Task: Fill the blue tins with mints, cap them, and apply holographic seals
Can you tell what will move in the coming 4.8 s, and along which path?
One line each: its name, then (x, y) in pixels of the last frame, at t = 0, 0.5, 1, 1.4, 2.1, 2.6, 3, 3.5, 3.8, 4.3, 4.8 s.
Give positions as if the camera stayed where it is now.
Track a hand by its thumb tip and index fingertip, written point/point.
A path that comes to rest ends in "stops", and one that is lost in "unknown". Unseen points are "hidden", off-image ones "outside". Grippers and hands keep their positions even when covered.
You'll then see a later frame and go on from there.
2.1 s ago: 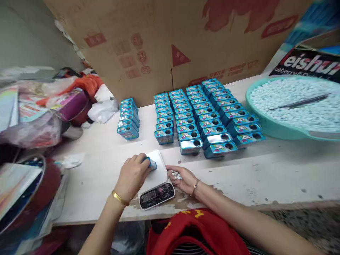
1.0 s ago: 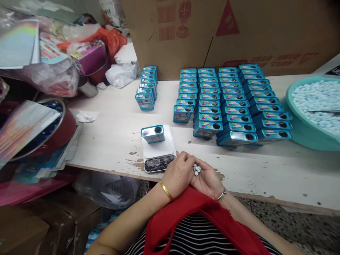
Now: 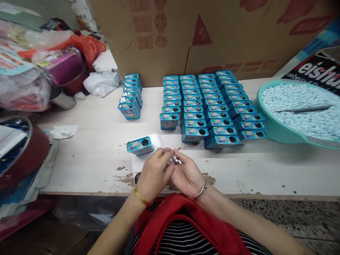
blue mint tin: (140, 146) (140, 146) (140, 146) (140, 146) (140, 146) (140, 146) (154, 134) (169, 123) stops
blue mint tin: (129, 110) (129, 110) (129, 110) (129, 110) (129, 110) (129, 110) (129, 110) (129, 110) (130, 106) (150, 146) (142, 146)
handful of white mints: (176, 159) (174, 159) (172, 153) (178, 155) (187, 176) (182, 175) (180, 172) (188, 169) (190, 167) (184, 175) hidden
left hand: (173, 163)/(176, 158) (167, 158)/(173, 156) (153, 143)/(155, 143) (145, 142)/(147, 141) (124, 148)/(125, 145) (131, 148)/(131, 142) (156, 139)/(156, 129) (152, 114)/(149, 105) (133, 112)/(132, 112) (153, 150)/(149, 148) (186, 184)/(187, 183)
right hand: (171, 149)/(169, 149) (169, 147)/(167, 144) (169, 143)/(165, 140) (176, 146)/(172, 143) (184, 172)/(183, 169) (180, 172)/(176, 166) (177, 165)/(172, 163) (186, 159)/(182, 162) (187, 157)/(183, 162) (181, 167)/(175, 169) (189, 167)/(175, 171)

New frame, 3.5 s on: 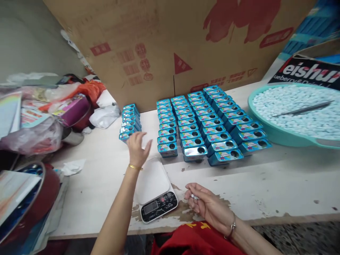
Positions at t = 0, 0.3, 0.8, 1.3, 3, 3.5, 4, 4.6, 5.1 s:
blue mint tin: (126, 137) (131, 135) (153, 175) (146, 175) stops
handful of white mints: (194, 197) (196, 195) (192, 205) hidden hidden hidden (324, 104) hidden hidden
left hand: (151, 141)/(147, 134) (134, 140)/(134, 141) (155, 180)/(151, 178) (196, 215)/(198, 213) unknown
right hand: (189, 187)/(188, 188) (190, 184)/(188, 188) (187, 196)/(181, 198) (195, 195)/(181, 201) (311, 100)/(330, 97) (293, 102)/(303, 101) (319, 93)/(323, 94) (145, 179)/(147, 179) (144, 177)/(145, 176)

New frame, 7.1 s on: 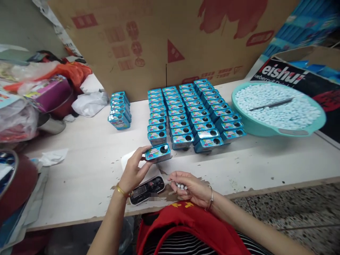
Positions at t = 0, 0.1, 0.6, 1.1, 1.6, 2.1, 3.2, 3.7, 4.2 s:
blue mint tin: (158, 153) (162, 153) (185, 148) (185, 151) stops
blue mint tin: (118, 121) (118, 121) (118, 121) (119, 121) (141, 161) (137, 164) stops
handful of white mints: (182, 186) (185, 186) (192, 189) (188, 185) (184, 191) (186, 197) hidden hidden hidden
left hand: (152, 161)/(153, 149) (156, 160)/(156, 147) (180, 153)/(183, 143) (120, 124)/(120, 122) (141, 164)/(136, 166) (108, 179)/(106, 177) (116, 191)/(117, 189) (119, 191)/(120, 190) (115, 191)/(116, 189)
right hand: (171, 177)/(170, 181) (175, 177)/(174, 180) (181, 179)/(180, 182) (176, 176)/(176, 181) (174, 181)/(173, 186) (175, 188)/(175, 190) (136, 166)/(133, 157) (133, 165)/(130, 160) (161, 172)/(159, 168)

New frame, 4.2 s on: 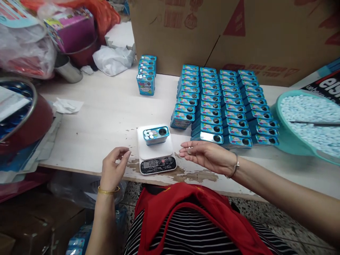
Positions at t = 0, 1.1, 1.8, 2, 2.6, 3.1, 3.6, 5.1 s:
blue mint tin: (156, 135) (156, 135) (156, 135) (156, 135) (156, 135) (162, 131) (182, 124) (183, 120)
left hand: (130, 153)/(129, 152) (147, 150)/(145, 132) (156, 149)/(159, 132) (163, 146)/(168, 130) (159, 142)/(161, 125) (173, 134)/(173, 124) (186, 126)/(189, 114) (147, 131)/(141, 126)
right hand: (185, 149)/(183, 145) (193, 144)/(188, 143) (191, 162)/(188, 165) (191, 162)/(188, 165) (192, 160)/(189, 163) (193, 158)/(189, 160) (194, 155)/(189, 159) (197, 160)/(191, 160)

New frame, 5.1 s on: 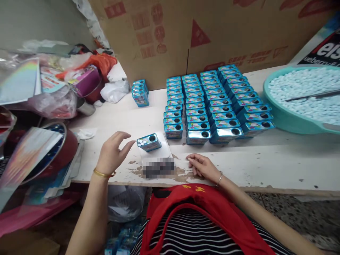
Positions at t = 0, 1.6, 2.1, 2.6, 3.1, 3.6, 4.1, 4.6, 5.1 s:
blue mint tin: (149, 142) (149, 142) (149, 142) (149, 142) (149, 142) (149, 142) (149, 142) (149, 142) (216, 143)
left hand: (134, 141)/(131, 138) (152, 146)/(155, 130) unknown
right hand: (188, 158)/(187, 160) (283, 102)/(276, 106) (296, 100)/(302, 97) (320, 85)/(330, 81) (156, 136)/(154, 137) (154, 139)/(149, 139) (163, 138)/(165, 137) (161, 153)/(165, 156) (184, 168)/(187, 177)

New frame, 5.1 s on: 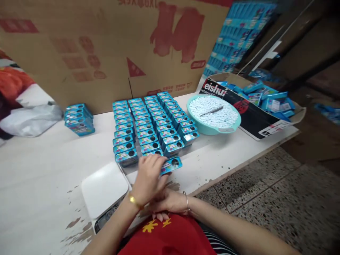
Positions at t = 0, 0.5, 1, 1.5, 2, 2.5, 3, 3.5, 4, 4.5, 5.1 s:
blue mint tin: (170, 166) (178, 161) stops
blue mint tin: (80, 126) (80, 126) (78, 129) (108, 184) (99, 192) (99, 192) (95, 194) (111, 195) (106, 202) (98, 192) (96, 194)
handful of white mints: hidden hidden hidden (161, 201) (161, 205) (137, 210) (109, 217) (124, 201) (126, 199) (141, 196) (144, 201)
left hand: (166, 172)/(167, 162) (143, 140)/(139, 130) (83, 133)/(83, 134) (108, 189)/(104, 190) (49, 226)/(42, 225) (65, 232)/(66, 223) (86, 209)/(87, 206) (102, 201)/(105, 187) (101, 207)/(102, 192) (102, 200)/(93, 186) (27, 231)/(22, 225)
right hand: (147, 210)/(153, 217) (154, 204)/(157, 211) (153, 192)/(155, 199) (153, 207)/(153, 206) (155, 213)/(154, 209) (119, 202)/(121, 197) (101, 207)/(99, 218) (121, 191)/(116, 196) (120, 189)/(116, 195) (136, 192)/(132, 194) (140, 196)/(137, 197)

